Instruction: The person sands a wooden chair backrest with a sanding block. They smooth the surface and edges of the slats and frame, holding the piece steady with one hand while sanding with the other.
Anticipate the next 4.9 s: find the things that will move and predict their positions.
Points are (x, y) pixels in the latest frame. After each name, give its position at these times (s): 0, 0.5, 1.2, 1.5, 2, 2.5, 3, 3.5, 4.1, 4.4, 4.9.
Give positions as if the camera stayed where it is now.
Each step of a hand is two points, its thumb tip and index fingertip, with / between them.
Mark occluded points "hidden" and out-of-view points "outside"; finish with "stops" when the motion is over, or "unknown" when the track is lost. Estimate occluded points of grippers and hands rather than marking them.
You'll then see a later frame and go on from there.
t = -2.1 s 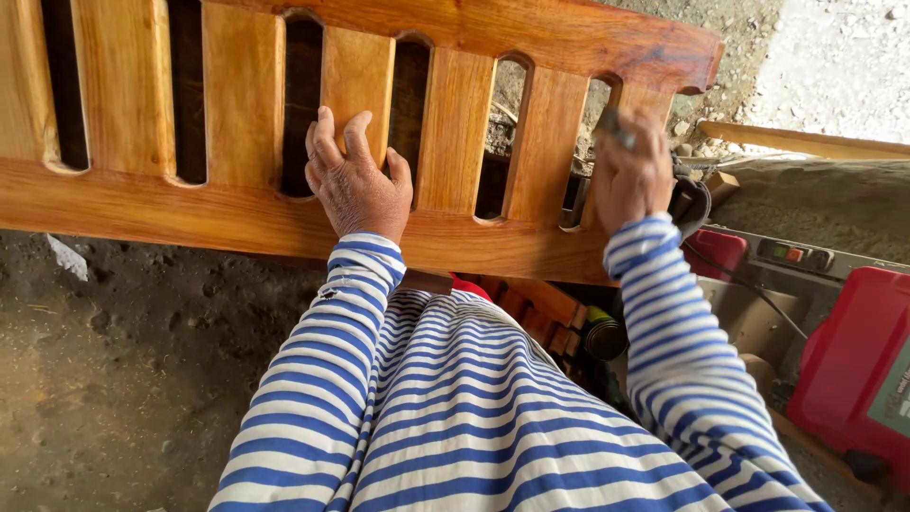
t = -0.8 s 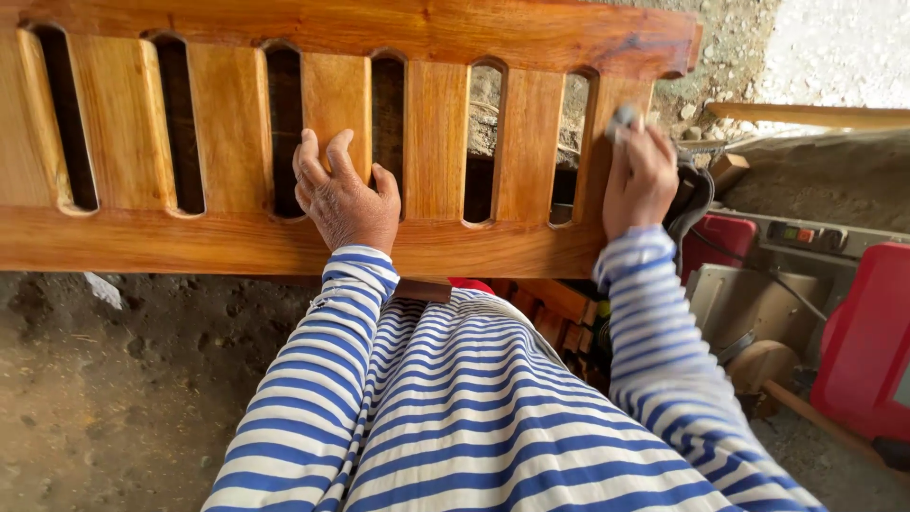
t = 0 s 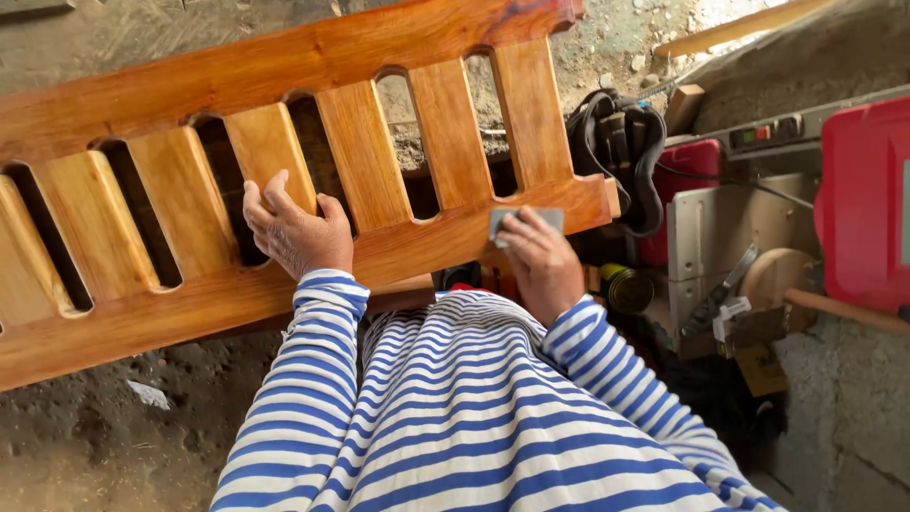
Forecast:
grey sandpaper sanding block: (525, 223) (463, 241) (475, 234) (412, 268) (463, 256) (573, 223) (440, 248) (572, 219) (336, 299) (322, 338) (355, 315)
left hand: (320, 202)/(281, 177) (325, 205)/(285, 178) (330, 225)/(298, 182) (317, 240)/(296, 196) (313, 235)/(296, 198) (305, 234)/(294, 200) (298, 232)/(290, 199) (298, 233)/(275, 199) (252, 285)/(275, 253) (316, 317)/(328, 317) (332, 291)/(346, 272)
right hand: (506, 245)/(498, 236) (445, 252)/(439, 245) (449, 242)/(446, 237) (393, 277)/(386, 271) (433, 257)/(433, 252) (549, 225)/(546, 222) (430, 258)/(423, 251) (540, 222)/(539, 221) (353, 283)/(350, 273) (352, 311)/(343, 300) (359, 330)/(364, 316)

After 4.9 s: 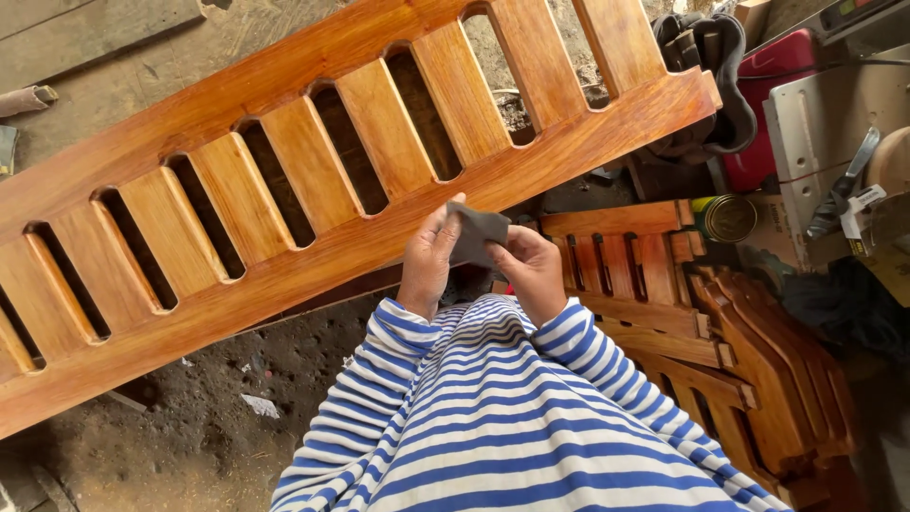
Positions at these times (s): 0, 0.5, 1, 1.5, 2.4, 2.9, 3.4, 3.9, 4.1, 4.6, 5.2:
grey sandpaper sanding block: (476, 236) (513, 229) (528, 205) (461, 173) (508, 181) (608, 138) (660, 114) (579, 158) (646, 114) (544, 184) (554, 166)
left hand: (452, 218)/(458, 204) (456, 213)/(500, 207) (550, 243)/(507, 184) (465, 190)/(467, 159) (534, 208)/(542, 186) (628, 167)/(641, 146) (679, 140)/(693, 122) (600, 187)/(617, 164) (671, 142)/(682, 121) (568, 209)/(579, 187) (580, 192)/(593, 170)
right hand: (486, 245)/(488, 231) (528, 242)/(517, 244) (520, 221)/(531, 216) (532, 203)/(531, 182) (723, 101)/(723, 90) (694, 98)/(674, 123) (694, 94)/(678, 115) (693, 102)/(671, 121) (687, 106)/(667, 114) (691, 108)/(670, 118) (702, 102)/(679, 112)

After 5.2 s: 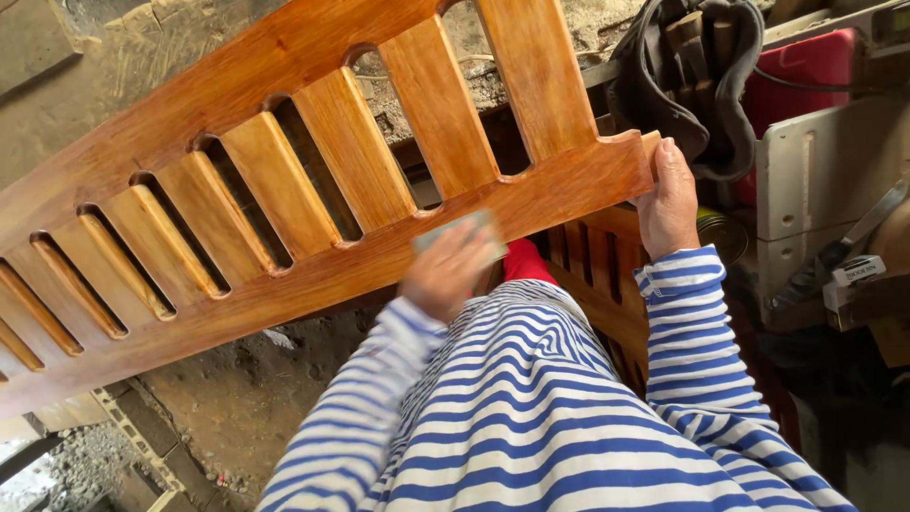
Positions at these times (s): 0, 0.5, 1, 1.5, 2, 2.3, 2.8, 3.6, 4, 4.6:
grey sandpaper sanding block: (458, 239) (531, 229) (468, 249) (609, 190) (515, 204) (586, 171) (512, 215) (386, 279) (534, 194) (372, 279)
left hand: (487, 266)/(497, 249) (551, 255)/(566, 241) (495, 275)/(508, 261) (628, 221)/(638, 212) (540, 232)/(555, 217) (608, 205)/(621, 190) (534, 242)/(548, 228) (405, 292)/(419, 279) (553, 218)/(567, 204) (397, 294)/(409, 281)
right hand: (665, 146)/(641, 150) (651, 154)/(630, 155) (653, 151)/(630, 154) (651, 153)/(635, 148) (656, 144)/(627, 148) stops

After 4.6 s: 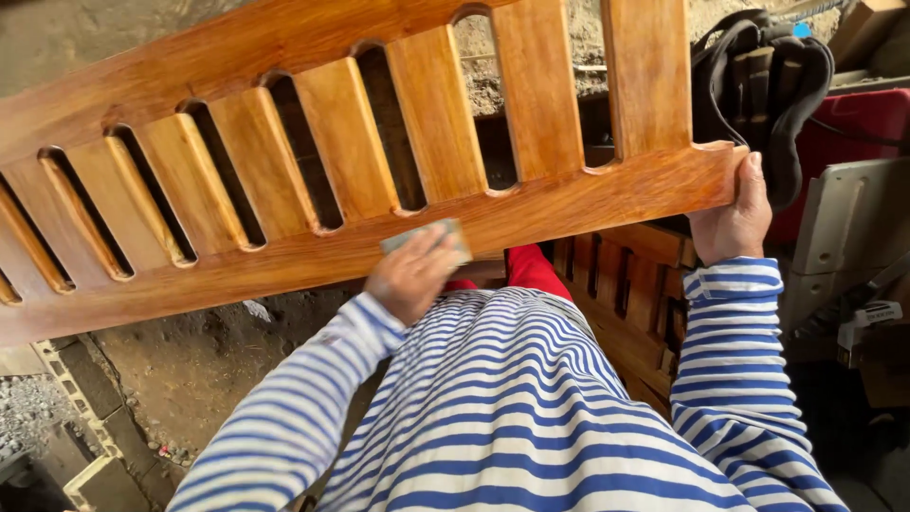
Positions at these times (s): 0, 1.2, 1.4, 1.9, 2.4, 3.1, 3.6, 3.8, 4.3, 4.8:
grey sandpaper sanding block: (425, 245) (632, 177) (700, 155) (332, 253) (416, 223) (403, 258) (446, 208) (404, 223) (339, 256) (337, 239)
left hand: (449, 264)/(464, 253) (656, 214)/(673, 199) (733, 189)/(739, 177) (357, 273)/(366, 262) (444, 249)/(449, 239) (378, 230)/(389, 235) (130, 213)/(96, 197) (157, 225)/(126, 205) stops
right hand: (759, 155)/(706, 151) (734, 155)/(701, 152) (750, 152)/(717, 140) (667, 223)/(628, 212) (603, 265)/(582, 257) (410, 252)/(413, 233) (458, 227)/(439, 198) (399, 233)/(396, 211) (349, 258)/(335, 249) (346, 251)/(339, 236)

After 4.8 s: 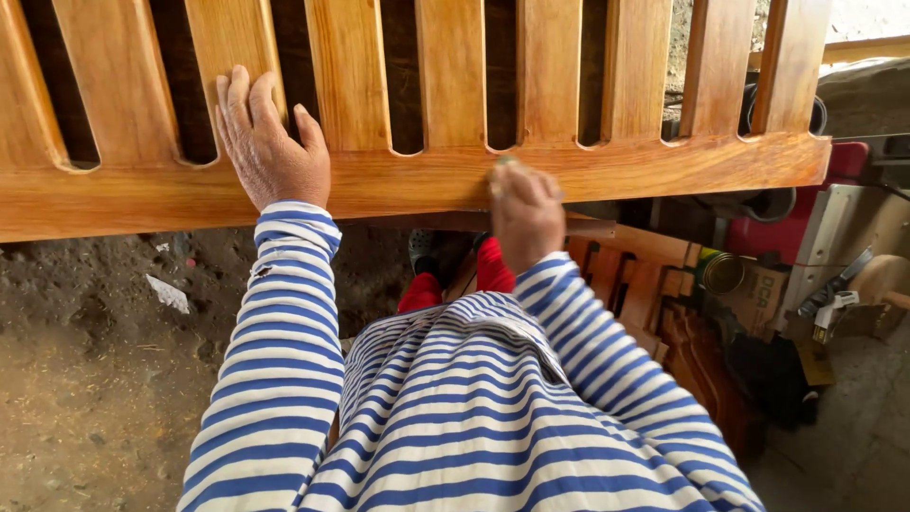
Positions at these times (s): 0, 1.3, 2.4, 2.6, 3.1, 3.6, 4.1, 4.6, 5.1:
grey sandpaper sanding block: (505, 171) (709, 163) (676, 147) (705, 158) (584, 169) (553, 181) (774, 173) (704, 166) (625, 154)
left hand: (297, 112)/(271, 78) (299, 113)/(279, 82) (298, 118)/(279, 78) (298, 116)/(280, 80) stops
right hand: (510, 185)/(508, 168) (701, 163)/(686, 166) (676, 153)/(664, 149) (701, 155)/(695, 150) (598, 180)/(586, 181) (557, 191)/(555, 182) (767, 168)/(758, 173) (703, 154)/(699, 176) (627, 165)/(620, 160)

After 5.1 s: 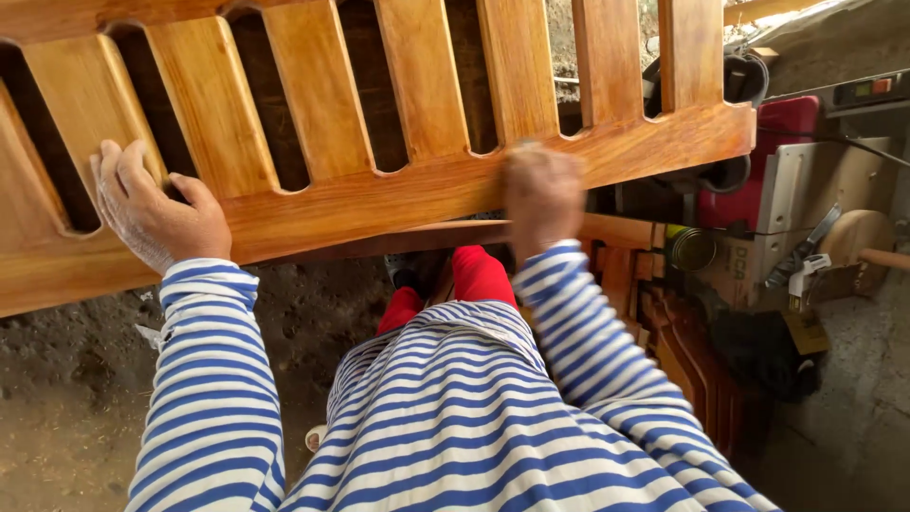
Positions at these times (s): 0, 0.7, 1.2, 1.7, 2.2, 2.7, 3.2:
grey sandpaper sanding block: (523, 155) (586, 147) (523, 173) (310, 215) (583, 165) (306, 210) (598, 157)
left hand: (170, 182)/(141, 143) (175, 185)/(139, 148) (176, 182)/(142, 144) (175, 178)/(134, 139) (175, 182)/(125, 140) (176, 182)/(117, 139) (178, 185)/(116, 144)
right hand: (527, 166)/(518, 162) (577, 148)/(572, 150) (521, 180)/(512, 176) (322, 238)/(310, 226) (570, 159)/(572, 155) (310, 224)/(299, 211) (591, 153)/(591, 149)

